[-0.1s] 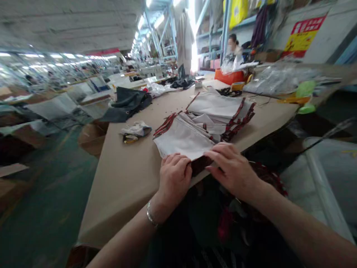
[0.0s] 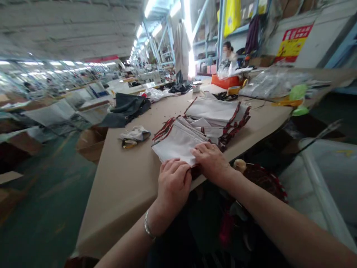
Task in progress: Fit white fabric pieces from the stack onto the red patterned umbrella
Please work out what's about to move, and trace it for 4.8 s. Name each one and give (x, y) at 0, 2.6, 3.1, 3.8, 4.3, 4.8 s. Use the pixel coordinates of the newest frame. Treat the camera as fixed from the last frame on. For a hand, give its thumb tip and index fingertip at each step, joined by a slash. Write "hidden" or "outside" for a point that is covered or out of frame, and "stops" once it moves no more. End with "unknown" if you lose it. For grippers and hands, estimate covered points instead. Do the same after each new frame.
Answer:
white and red patterned fabric piece: (180, 144) (230, 189) (234, 181) (230, 170) (230, 171) (240, 176)
left hand: (187, 169)/(191, 170) (226, 181)/(227, 183) (230, 171)/(229, 174) (239, 187)/(231, 168) (232, 181)/(229, 180) (189, 159)/(188, 159)

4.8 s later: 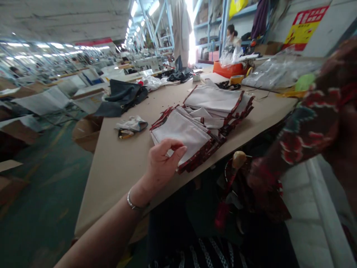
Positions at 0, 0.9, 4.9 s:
white and red patterned fabric piece: (240, 168) (269, 185) (269, 185)
white and red patterned fabric piece: (183, 134) (176, 135) (228, 169)
left hand: (187, 150)/(186, 150) (175, 162)/(177, 165) (220, 169)/(220, 171)

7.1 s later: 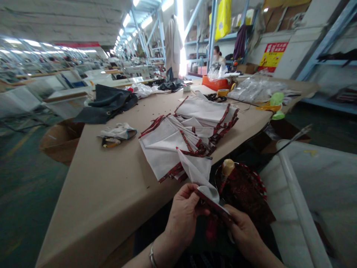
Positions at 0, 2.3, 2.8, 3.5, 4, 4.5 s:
white and red patterned fabric piece: (203, 182) (225, 182) (223, 181) (219, 172) (262, 133) (244, 189)
left hand: (205, 192)/(201, 194) (222, 175)/(220, 170) unknown

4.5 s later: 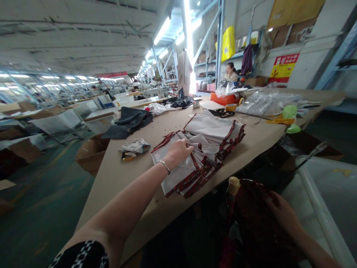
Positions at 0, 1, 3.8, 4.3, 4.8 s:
white and red patterned fabric piece: (177, 164) (169, 157) (223, 199) (239, 209) (258, 220)
left hand: (191, 147)/(188, 148) (164, 178)/(167, 181) (209, 202)/(209, 207) (199, 176)/(203, 175) (170, 199)/(171, 192)
right hand: (266, 199)/(267, 194) (186, 168)/(183, 163) (239, 203)/(236, 198) unknown

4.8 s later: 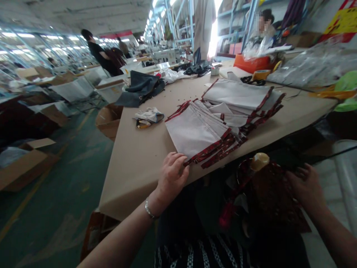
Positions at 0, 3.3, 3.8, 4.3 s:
white and red patterned fabric piece: (273, 195) (289, 183) (289, 183) hidden
white and red patterned fabric piece: (195, 132) (243, 171) (351, 136) (287, 198)
left hand: (187, 166)/(189, 160) (227, 178)/(226, 183) (212, 151)/(212, 147) (204, 144)/(206, 145)
right hand: (285, 172)/(298, 164) (253, 175)/(247, 167) (350, 122)/(337, 124) (290, 153)/(291, 143)

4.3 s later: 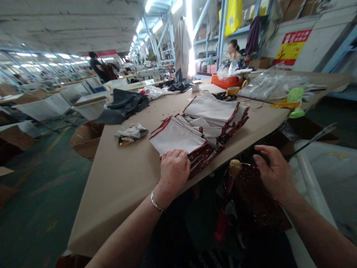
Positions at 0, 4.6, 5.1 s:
white and red patterned fabric piece: (177, 138) (267, 180) (260, 193)
left hand: (186, 158)/(188, 158) (185, 159)/(185, 156) (178, 155)/(180, 157)
right hand: (255, 158)/(256, 149) (273, 172)/(275, 175) (218, 159)/(212, 153)

